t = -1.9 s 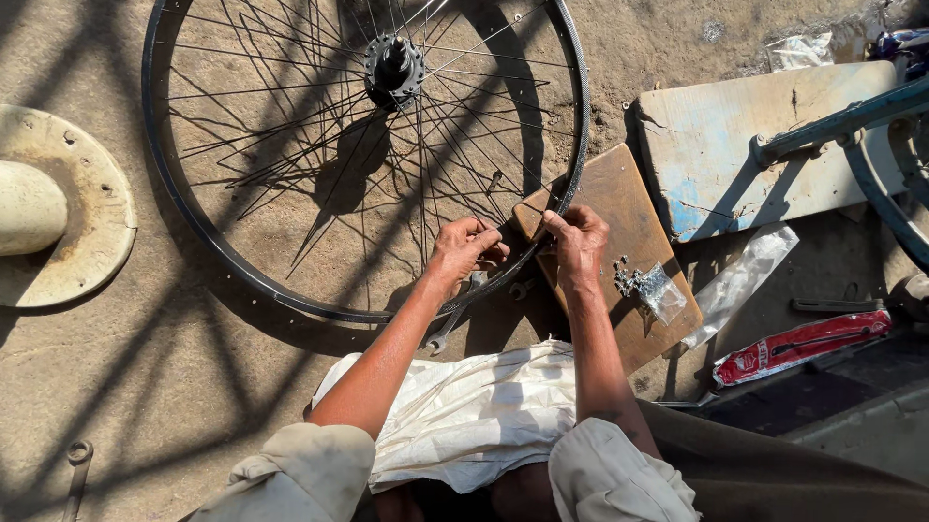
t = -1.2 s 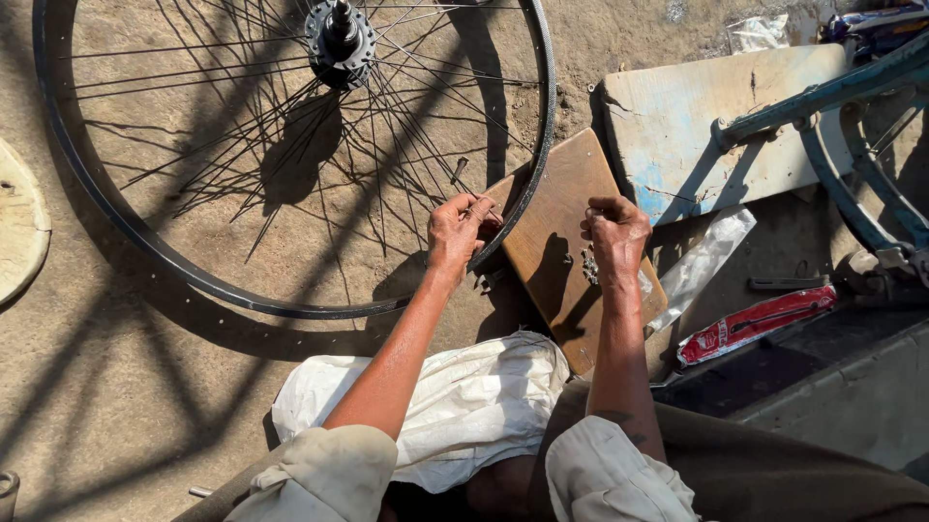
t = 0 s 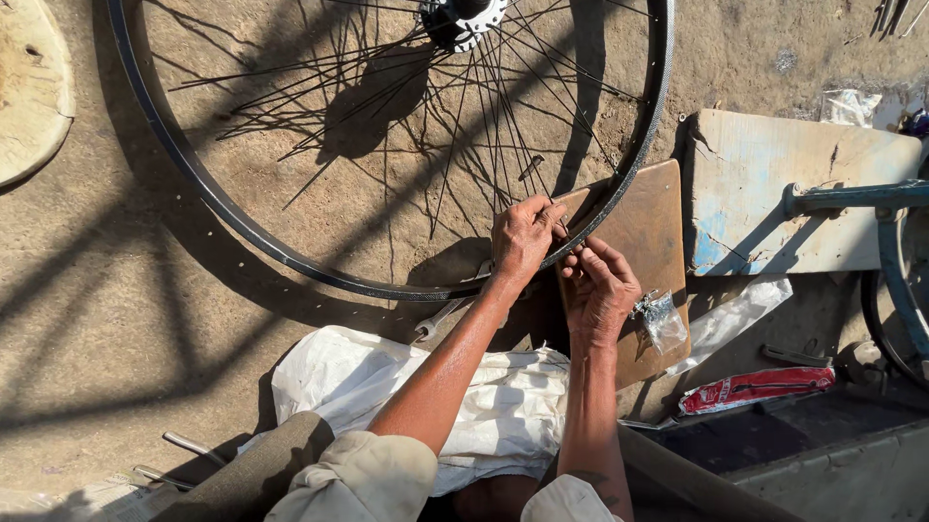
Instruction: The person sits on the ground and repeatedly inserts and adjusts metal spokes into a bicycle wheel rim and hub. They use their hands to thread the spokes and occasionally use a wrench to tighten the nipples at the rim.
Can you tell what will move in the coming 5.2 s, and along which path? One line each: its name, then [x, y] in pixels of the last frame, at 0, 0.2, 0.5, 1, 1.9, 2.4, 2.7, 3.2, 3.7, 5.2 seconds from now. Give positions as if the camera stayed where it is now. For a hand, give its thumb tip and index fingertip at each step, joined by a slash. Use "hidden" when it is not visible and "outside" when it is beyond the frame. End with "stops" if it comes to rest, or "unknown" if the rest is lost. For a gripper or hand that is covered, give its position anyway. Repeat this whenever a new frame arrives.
black spoked bicycle wheel: [399, 29] [394, 45] [396, 52] [390, 33] [364, 49] [354, 42] [360, 42] [371, 31] [378, 26] [382, 26]
left hand: [564, 204]/[559, 219] [570, 214]/[566, 229] [573, 215]/[571, 230] [565, 209]/[563, 227] [480, 186]/[480, 184] [474, 168]/[462, 168] [472, 181]/[469, 180] [471, 192]/[471, 185] [473, 196]/[479, 186] [487, 192]/[485, 192]
right hand: [591, 249]/[593, 239] [586, 255]/[587, 246] [585, 250]/[586, 245] [573, 237]/[576, 240] [487, 198]/[488, 195] [474, 190]/[475, 187] [474, 194]/[476, 192] [485, 196]/[484, 198] [484, 202]/[491, 201] [492, 205]/[497, 206]

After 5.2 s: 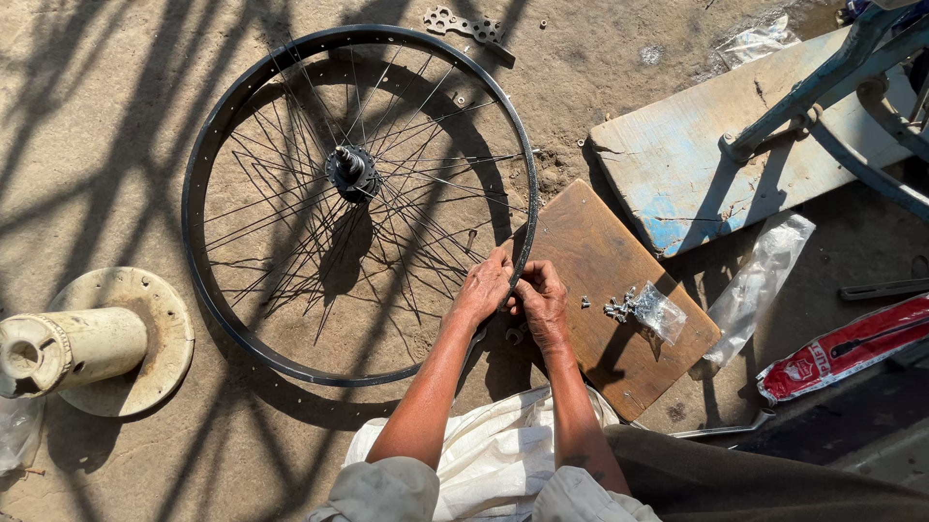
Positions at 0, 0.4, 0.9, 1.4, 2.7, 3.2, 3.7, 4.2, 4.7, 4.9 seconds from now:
black spoked bicycle wheel: [360, 200] [358, 200] [359, 199] [361, 200] [381, 164] [355, 200] stops
left hand: [505, 267]/[508, 268] [509, 259]/[508, 253] [515, 261]/[512, 264] [519, 256]/[520, 257] [528, 211]/[523, 189] [420, 312]/[413, 289] [506, 341]/[505, 317] [92, 495]/[62, 472] [190, 480]/[228, 428] outside/[130, 490]
right hand: [515, 276]/[519, 275] [515, 275]/[518, 272] [522, 273]/[524, 272] [524, 268]/[529, 265] [604, 201]/[597, 179] [595, 71]/[591, 25] [681, 28]/outside outside outside outside

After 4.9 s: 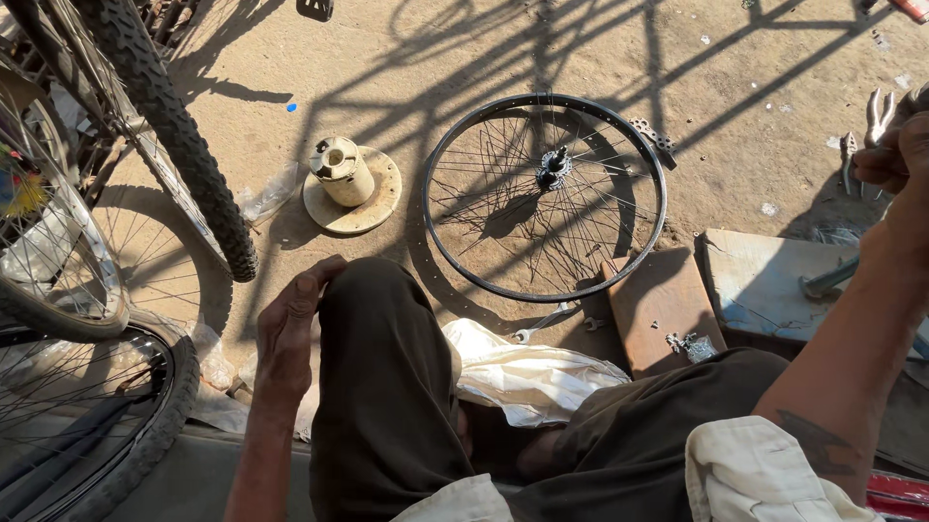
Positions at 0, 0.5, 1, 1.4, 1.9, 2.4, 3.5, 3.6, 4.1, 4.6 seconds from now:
left hand: [305, 281]/[335, 264] [580, 158]/[582, 151] [550, 170]/[546, 164] [581, 193]/[576, 190] [600, 216]/[592, 215] [579, 271]/[575, 271] [548, 321]/[544, 333] [551, 327]/[548, 337] [547, 320]/[548, 319] [574, 325]/[571, 327]
right hand: [905, 143]/[885, 153] outside outside outside [761, 307]/[757, 300] [664, 382]/[662, 374] [655, 390]/[653, 383] [659, 390]/[659, 386] [597, 339]/[598, 345] [635, 314]/[636, 318]

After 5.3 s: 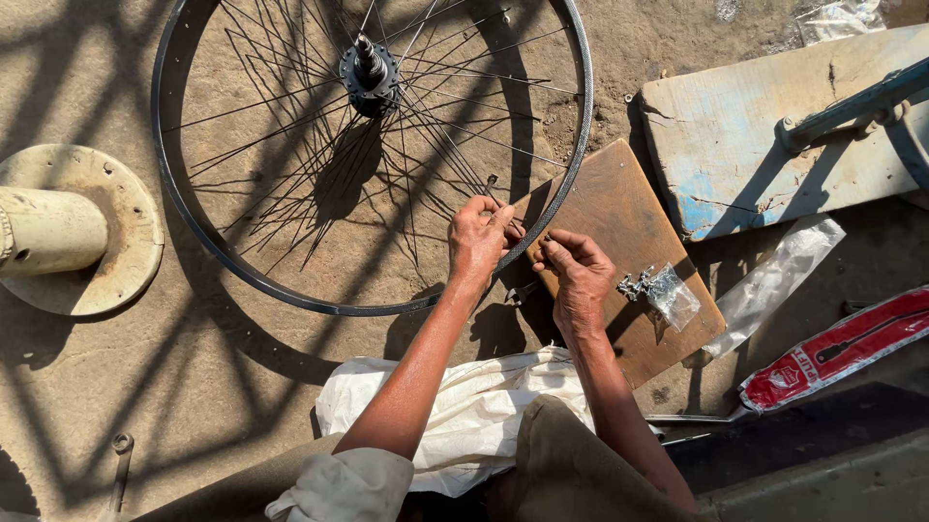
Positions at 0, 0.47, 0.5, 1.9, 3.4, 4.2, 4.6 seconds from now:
left hand: [509, 208]/[507, 214] [518, 207]/[516, 213] [519, 207]/[517, 213] [541, 213]/[538, 217] [547, 224]/[539, 228] [542, 228]/[537, 229] [540, 228]/[533, 228]

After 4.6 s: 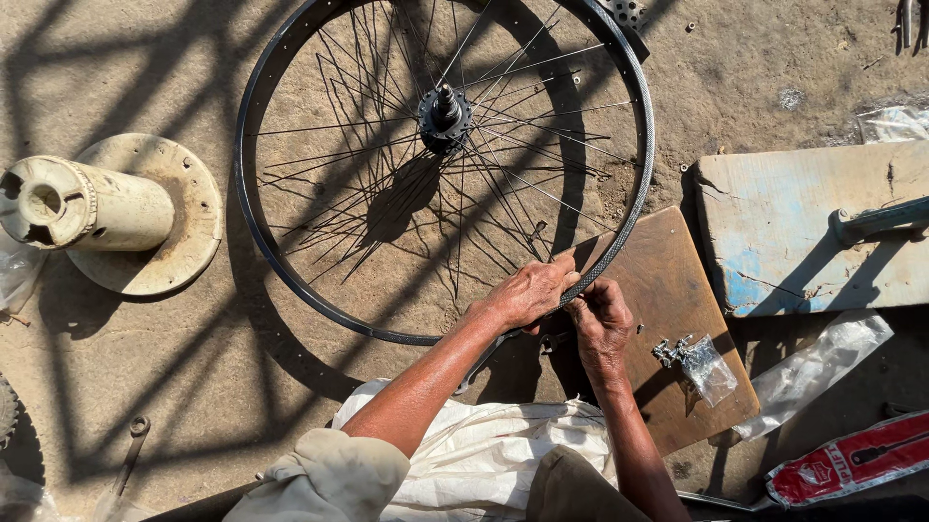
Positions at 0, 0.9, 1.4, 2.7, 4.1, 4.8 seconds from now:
black spoked bicycle wheel: [444, 145] [441, 146] [474, 143] [443, 147] stops
left hand: [573, 276]/[566, 275] [576, 271]/[573, 268] [589, 271]/[587, 268] [527, 114]/[547, 76] [452, 172]/[430, 149] [466, 198]/[473, 207]
right hand: [572, 295]/[579, 288] [572, 293]/[578, 288] [589, 290]/[600, 281] [568, 275]/[581, 289] [611, 224]/[632, 210] [500, 238]/[493, 227]

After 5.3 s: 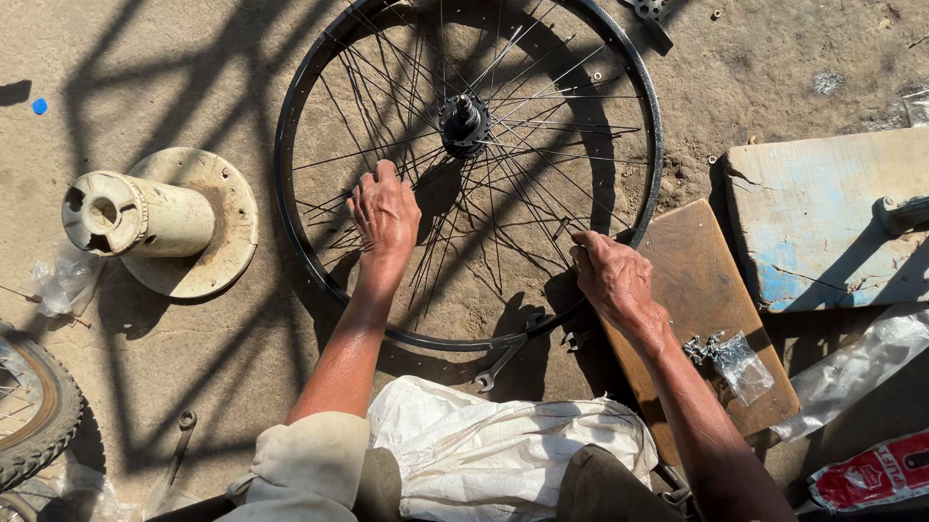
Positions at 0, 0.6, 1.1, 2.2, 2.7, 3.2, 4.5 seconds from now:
black spoked bicycle wheel: [467, 157] [461, 156] [446, 154] [440, 154] [447, 147] [431, 138] [453, 146]
left hand: [404, 184]/[394, 174] [506, 213]/[513, 225] [519, 267]/[528, 256] [545, 251]/[545, 256] [564, 241]/[564, 251] [566, 243]/[565, 255] [594, 245]/[598, 256]
right hand: [576, 249]/[576, 238] [546, 285]/[554, 286] [555, 291]/[548, 275] [611, 256]/[615, 254] [627, 227]/[626, 230] [697, 324]/[699, 314] [627, 284]/[632, 277]

